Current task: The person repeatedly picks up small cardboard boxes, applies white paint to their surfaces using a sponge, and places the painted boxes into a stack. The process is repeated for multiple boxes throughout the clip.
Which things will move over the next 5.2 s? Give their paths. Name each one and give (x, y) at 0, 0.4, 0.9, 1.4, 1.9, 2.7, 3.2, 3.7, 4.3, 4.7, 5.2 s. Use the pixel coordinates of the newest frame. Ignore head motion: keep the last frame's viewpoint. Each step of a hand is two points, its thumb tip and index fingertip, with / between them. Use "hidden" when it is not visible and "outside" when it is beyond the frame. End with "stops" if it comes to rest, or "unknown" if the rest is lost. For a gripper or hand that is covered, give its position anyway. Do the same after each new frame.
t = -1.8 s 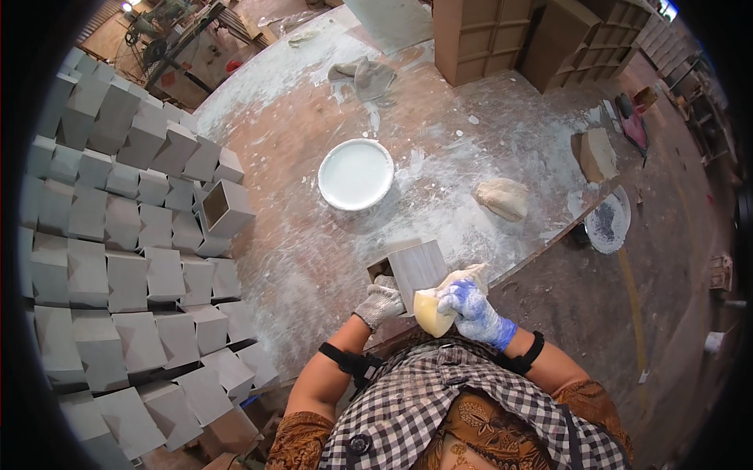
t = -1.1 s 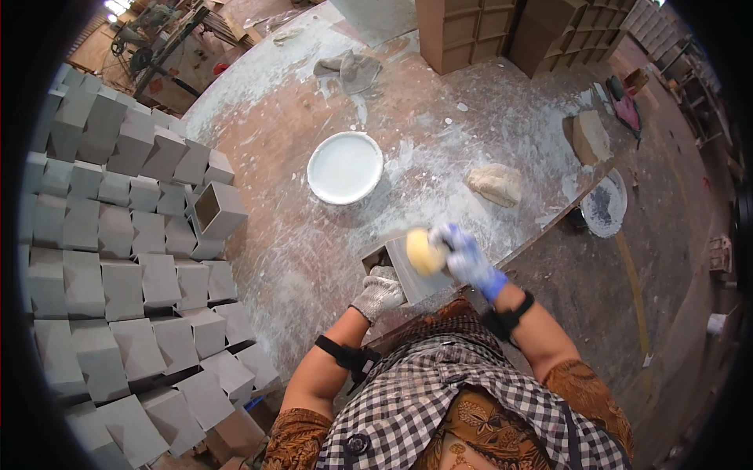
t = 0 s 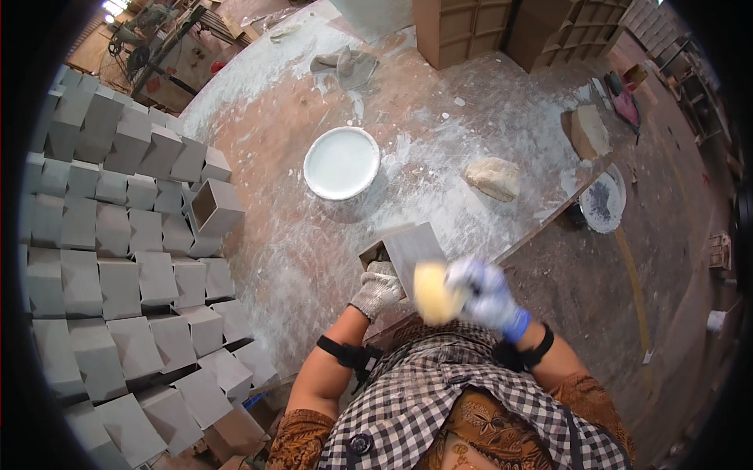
white painted box: (404, 258) (400, 250) (417, 278) (410, 258) (402, 248) (406, 256) (379, 247) (271, 268) (188, 204) (203, 206) (204, 203)
yellow sponge: (435, 293) (411, 285) (413, 236) (427, 295) (393, 262) (441, 292) (479, 252) (457, 244) (431, 241) stops
left hand: (408, 279)/(402, 275) (396, 276)/(398, 268) (408, 269)/(411, 252) (415, 282)/(412, 269) (414, 274)/(417, 262) (411, 277)/(413, 269) (367, 235)/(381, 227) (276, 281)/(276, 270) (199, 199)/(200, 198) (199, 210)/(202, 207) (204, 199)/(207, 201)
right hand: (443, 297)/(439, 285) (422, 289)/(409, 287) (434, 244)/(423, 232) (448, 293)/(434, 289) (416, 270)/(401, 259) (459, 295)/(449, 284) (487, 274)/(494, 245) (477, 252)/(467, 232) (457, 255)/(448, 232) stops

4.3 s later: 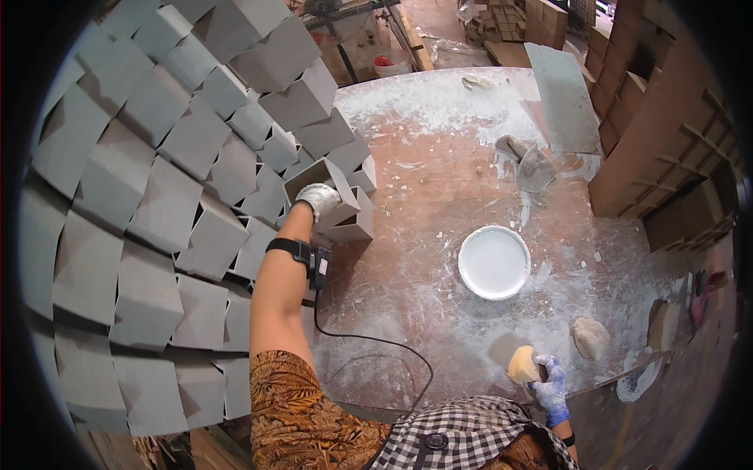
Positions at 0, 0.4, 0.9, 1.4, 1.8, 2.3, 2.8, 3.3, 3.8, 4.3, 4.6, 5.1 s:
yellow sponge: (522, 364) (523, 367) (523, 366) (522, 368) (522, 370) (587, 332) (618, 278) stops
beige rag: (589, 337) (589, 337) (589, 337) (589, 337) (589, 337) (589, 337) (589, 337) (595, 331) (591, 334) (608, 362) (619, 393) (629, 362)
brown cardboard box: (694, 209) (694, 209) (694, 209) (694, 209) (694, 209) (694, 209) (694, 209) (694, 209) (694, 209) (694, 209) (695, 202) (677, 236)
left hand: (338, 198)/(336, 195) (324, 200)/(327, 199) (339, 198)/(339, 200) (338, 196)/(339, 197) (340, 193)/(340, 195) (367, 218)/(356, 198) (506, 389)/(503, 365) (615, 369)/(609, 352) (597, 337)/(592, 325) (691, 230)/(676, 204) (704, 193)/(687, 178) (673, 229)/(674, 220)
right hand: (531, 383)/(536, 363) (528, 384)/(535, 364) (527, 384)/(534, 365) (525, 387)/(534, 367) (526, 389)/(535, 368) (592, 356)/(603, 331) (601, 337)/(607, 319) (593, 345)/(601, 326) (595, 346)/(600, 327) (614, 370)/(616, 355) (626, 400)/(626, 383) (640, 375)/(637, 356)

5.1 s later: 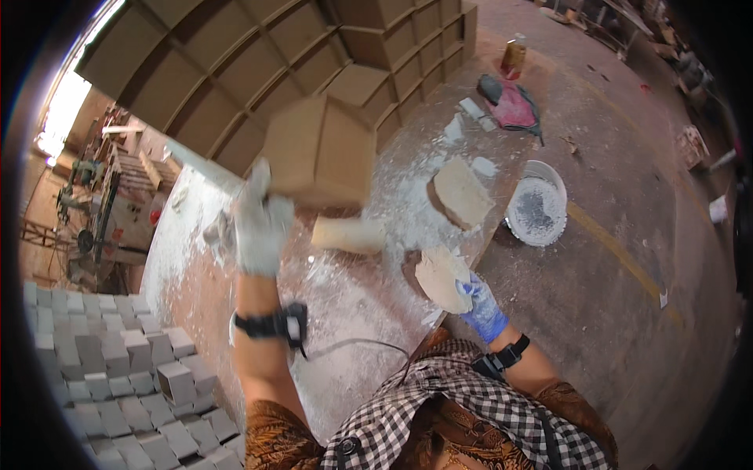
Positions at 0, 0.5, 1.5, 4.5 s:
beige rag: (442, 278) (339, 337) (320, 371) (340, 390)
brown cardboard box: (320, 153) (311, 378) (322, 386) (326, 385)
left hand: (280, 178)/(280, 164) (293, 410)/(300, 395) (290, 399)/(309, 389) (287, 396)/(302, 388)
right hand: (460, 285)/(448, 262) (340, 348)/(324, 321) (321, 376)/(313, 371) (354, 390)/(349, 394)

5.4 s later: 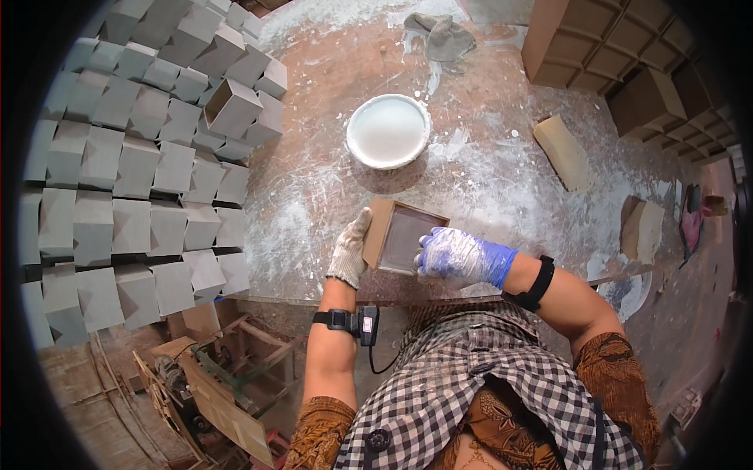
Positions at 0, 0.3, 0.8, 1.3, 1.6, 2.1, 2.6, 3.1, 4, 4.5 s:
beige rag: (424, 261) (431, 272) (434, 269) (463, 268) (457, 244) (423, 242) (399, 292) (425, 273) (445, 275) (431, 275)
brown cardboard box: (404, 237) (405, 234) (413, 240) (427, 237) (400, 242) (396, 260) (397, 262) (394, 264) (403, 262) (402, 262)
left hand: (362, 215)/(376, 219) (362, 253)/(370, 240) (370, 219)/(388, 220) (387, 265)/(400, 242) (369, 250)/(381, 240) (355, 251)/(376, 245) (351, 250)/(371, 248) (348, 247)/(367, 248) (358, 245)/(372, 245) (354, 246)/(371, 247)
right hand: (445, 275)/(437, 275) (439, 274)/(427, 276) (450, 272)/(436, 272) (474, 266)/(456, 264) (462, 245)/(446, 238) (415, 234)/(414, 228) (413, 295)/(403, 295) (439, 275)/(426, 275) (440, 285)/(442, 279) (442, 287)/(434, 282)

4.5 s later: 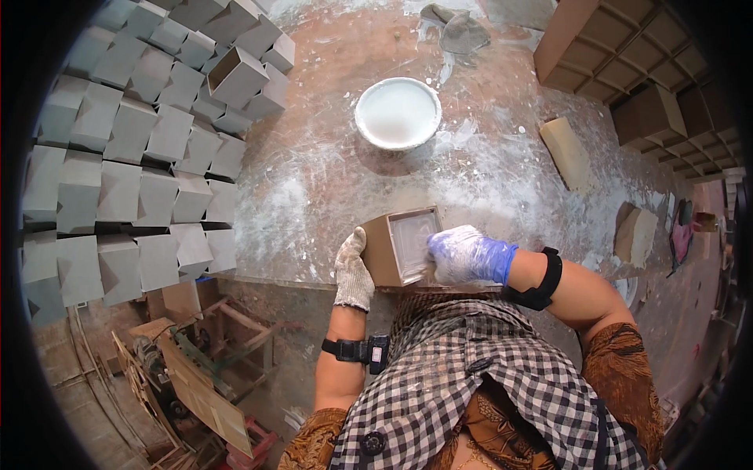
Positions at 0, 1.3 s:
beige rag: (433, 261) (474, 234)
right hand: (444, 273)/(435, 268) (466, 230)/(460, 217)

